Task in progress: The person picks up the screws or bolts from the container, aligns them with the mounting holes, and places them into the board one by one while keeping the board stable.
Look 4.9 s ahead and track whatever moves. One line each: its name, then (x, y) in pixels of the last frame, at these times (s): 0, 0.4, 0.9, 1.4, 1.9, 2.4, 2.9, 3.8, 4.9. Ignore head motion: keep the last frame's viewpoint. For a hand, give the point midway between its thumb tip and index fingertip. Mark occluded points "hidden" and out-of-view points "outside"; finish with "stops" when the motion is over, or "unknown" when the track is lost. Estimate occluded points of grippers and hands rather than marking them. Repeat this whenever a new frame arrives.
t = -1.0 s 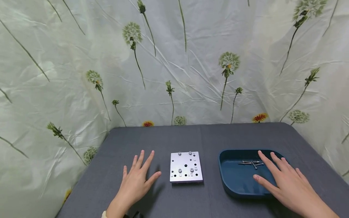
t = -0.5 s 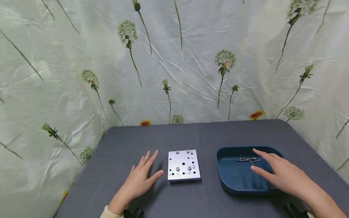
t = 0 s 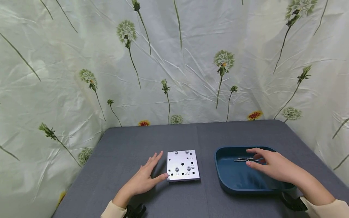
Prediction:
small silver screw: (241, 161) (241, 161) (241, 161) (241, 161) (238, 162) (237, 163) (236, 163) (234, 167) (235, 162)
right hand: (247, 157) (245, 158) (244, 160) (241, 162) (239, 164) (239, 165) (237, 166) (236, 168) (238, 166)

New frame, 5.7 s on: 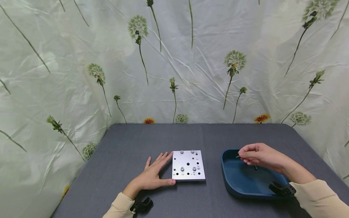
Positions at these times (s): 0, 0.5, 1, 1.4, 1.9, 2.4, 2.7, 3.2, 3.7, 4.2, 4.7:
small silver screw: (238, 157) (229, 153) (218, 152) (210, 150) (202, 149) (197, 152) stops
right hand: (239, 156) (229, 153) (217, 151) (209, 148) (200, 147) (195, 150) stops

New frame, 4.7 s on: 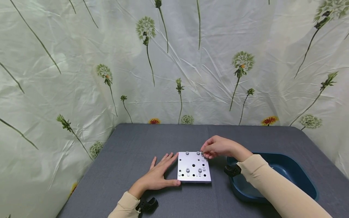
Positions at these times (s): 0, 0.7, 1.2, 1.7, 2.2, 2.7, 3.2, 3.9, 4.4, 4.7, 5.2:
right hand: (200, 153) (203, 151) (208, 149) (217, 147) (226, 149) (233, 150) (241, 152) (253, 158) (262, 166) (265, 168) (263, 170)

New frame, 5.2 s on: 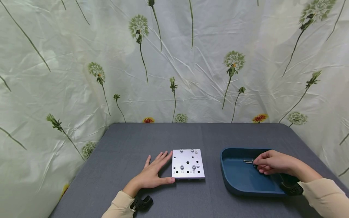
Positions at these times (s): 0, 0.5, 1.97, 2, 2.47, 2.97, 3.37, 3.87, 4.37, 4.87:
right hand: (254, 165) (254, 168) (255, 168) (255, 168) (256, 169) (259, 168) (259, 168) stops

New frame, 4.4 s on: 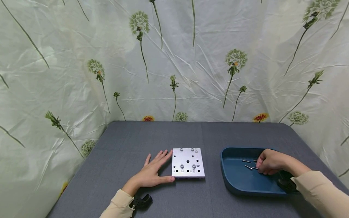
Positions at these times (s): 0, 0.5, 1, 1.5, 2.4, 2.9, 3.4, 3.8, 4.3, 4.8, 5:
small silver screw: (256, 168) (255, 167) (255, 166) (250, 160) (234, 151) (221, 150) (210, 149) (204, 150) (199, 152) (197, 155) (195, 155)
right hand: (258, 171) (260, 171) (259, 170) (253, 161) (237, 150) (223, 150) (212, 149) (204, 149) (199, 151) (196, 154) (194, 154)

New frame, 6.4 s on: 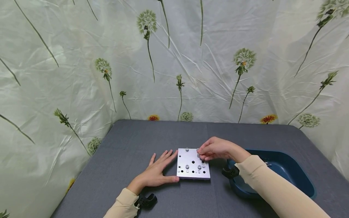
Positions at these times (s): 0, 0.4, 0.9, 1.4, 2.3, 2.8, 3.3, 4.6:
right hand: (196, 155) (196, 154) (196, 153) (201, 149) (222, 145) (235, 147) (244, 150) (259, 163)

